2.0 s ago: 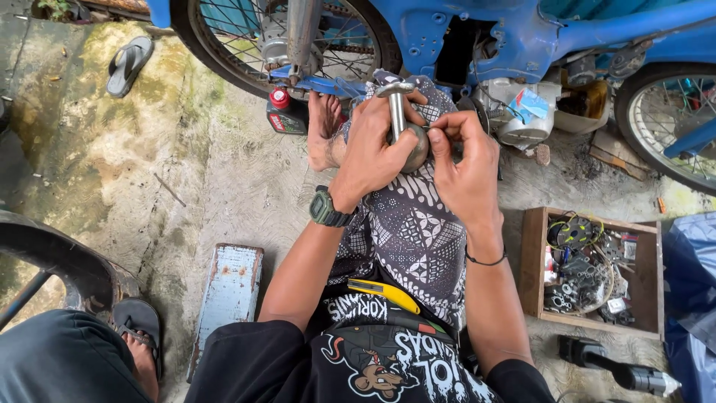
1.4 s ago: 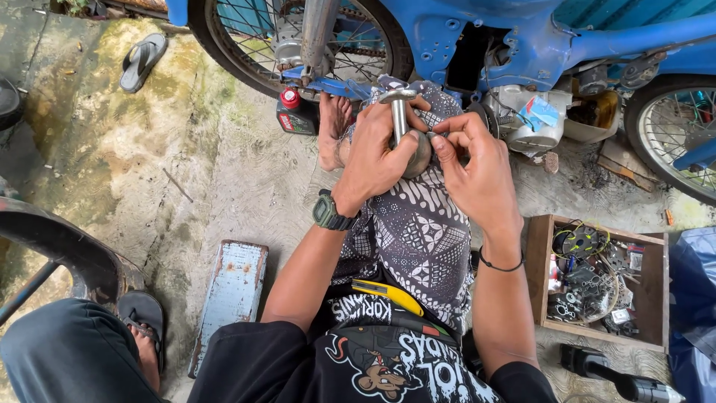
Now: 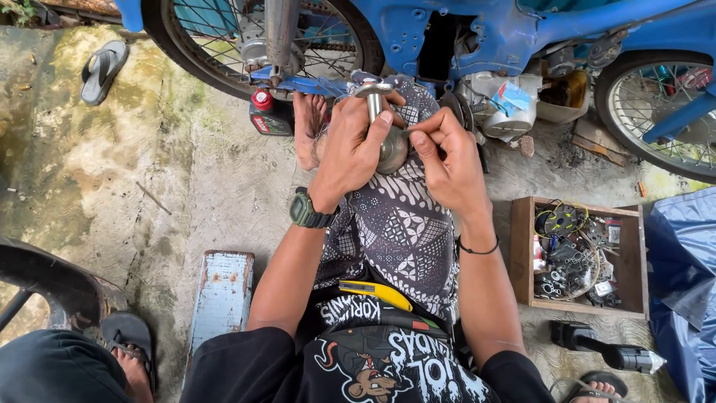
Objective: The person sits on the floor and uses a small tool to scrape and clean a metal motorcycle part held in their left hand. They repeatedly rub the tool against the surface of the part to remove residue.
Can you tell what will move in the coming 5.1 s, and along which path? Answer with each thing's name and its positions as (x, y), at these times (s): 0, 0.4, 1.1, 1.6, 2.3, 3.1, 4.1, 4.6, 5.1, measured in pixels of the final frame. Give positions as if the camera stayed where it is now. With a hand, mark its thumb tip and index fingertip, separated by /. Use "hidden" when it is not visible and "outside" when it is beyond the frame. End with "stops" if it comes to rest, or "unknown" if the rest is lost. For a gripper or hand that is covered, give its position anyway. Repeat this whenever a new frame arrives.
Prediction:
silver metal turn-signal housing with T-shaped stem: (379, 125) (378, 125) (382, 122) (381, 120) (382, 118) (380, 120) (382, 122) (399, 134) (383, 137)
small thin scraper blade: (407, 131) (409, 139) (409, 145) (408, 149) (405, 158) (410, 153) (404, 164) (439, 159) (439, 147)
left hand: (386, 111)/(406, 127) (385, 109)/(402, 128) (389, 106)/(407, 124) (390, 104)/(407, 122) (385, 105)/(406, 120) (376, 101)/(402, 116) (379, 106)/(405, 115) (401, 114)/(419, 137) (411, 138)/(407, 137)
right hand: (419, 130)/(412, 135) (418, 140)/(414, 142) (419, 146)/(416, 146) (415, 152)/(413, 153) (412, 159)/(411, 162) (416, 154)/(416, 159) (408, 168)/(413, 174) (449, 163)/(438, 157) (445, 146)/(444, 143)

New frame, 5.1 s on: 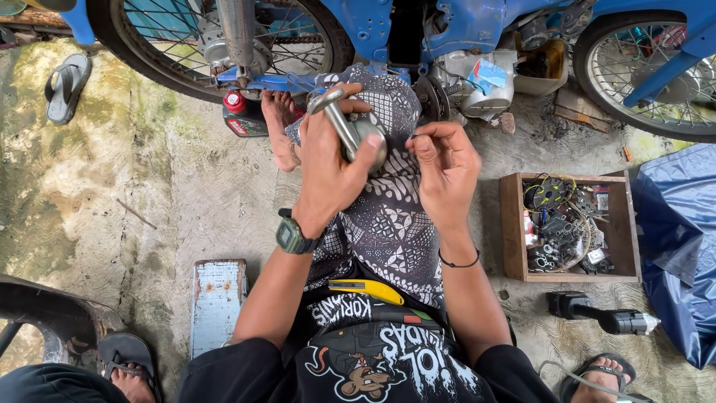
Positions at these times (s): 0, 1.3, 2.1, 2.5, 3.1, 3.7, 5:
silver metal turn-signal housing with T-shaped stem: (350, 134) (354, 137) (366, 137) stops
small thin scraper blade: (411, 138) (402, 132) (405, 149) (396, 141) (388, 142) stops
left hand: (377, 133)/(376, 130) (383, 164)/(356, 115) (389, 169)/(378, 116) (400, 158)/(379, 113) (396, 162)/(363, 120) stops
right hand: (416, 136)/(416, 133) (404, 135)/(414, 124) (404, 154)/(409, 143) (402, 142)/(400, 137) (398, 142)/(391, 138) stops

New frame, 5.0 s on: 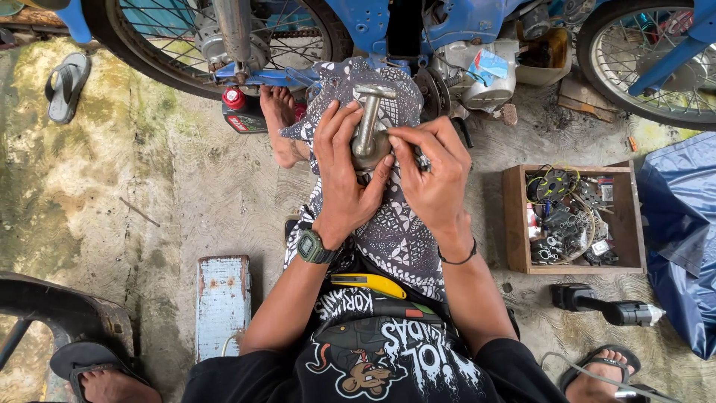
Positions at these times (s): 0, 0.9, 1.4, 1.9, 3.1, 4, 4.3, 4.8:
small thin scraper blade: (385, 132) (381, 143) (381, 141) (384, 136) (388, 136) (390, 146) (396, 141) (392, 156)
right hand: (398, 136)/(388, 130) (394, 150)/(385, 144) (395, 147)/(386, 141) (396, 140)/(388, 133) (401, 140)/(393, 134) (402, 152)/(394, 145) (410, 146)/(400, 139) (404, 162)/(398, 152)

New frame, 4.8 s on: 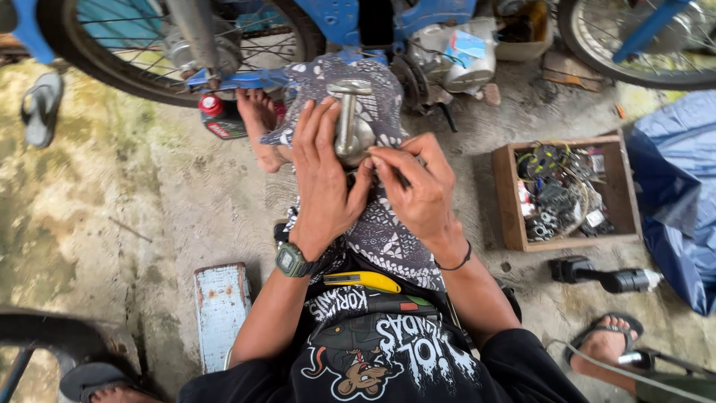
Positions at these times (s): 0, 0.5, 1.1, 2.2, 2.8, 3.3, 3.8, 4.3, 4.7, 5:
silver metal turn-signal housing with T-shaped stem: (348, 127) (384, 117) (394, 111) (380, 114) stops
small thin scraper blade: (367, 153) (400, 145) (409, 141) (400, 132) (397, 137) (398, 128) (398, 136) (397, 140) (396, 134) (394, 135)
left hand: (375, 156)/(337, 106) (403, 152)/(375, 96) (415, 152)/(386, 92) (400, 148)/(372, 94) stops
right hand: (380, 157)/(372, 149) (416, 149)/(406, 142) (421, 146)/(414, 137) (410, 138)/(403, 130) (412, 143)/(403, 134) (409, 134)/(401, 126) (412, 144)/(402, 137) (412, 147)/(402, 140) (410, 141)/(400, 135) (408, 142)/(398, 134)

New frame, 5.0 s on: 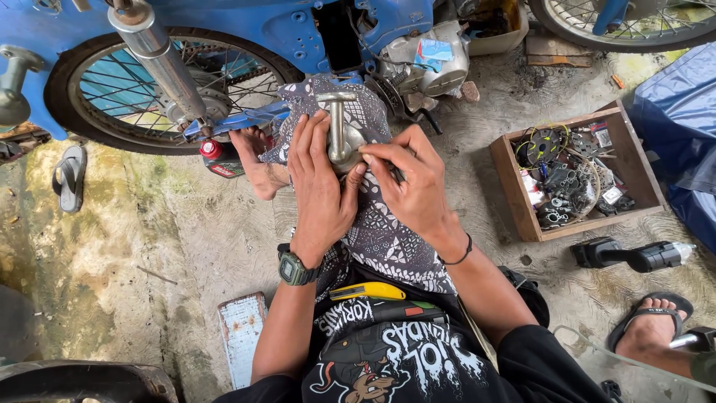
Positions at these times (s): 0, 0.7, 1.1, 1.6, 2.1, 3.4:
small thin scraper blade: (358, 151) (357, 137) (355, 129) (356, 150) (353, 143) (351, 150)
right hand: (372, 156)/(361, 150) (370, 139)/(358, 134) (366, 131)/(357, 129) (368, 155)/(359, 149) (366, 145)/(356, 139) (365, 151)/(352, 148)

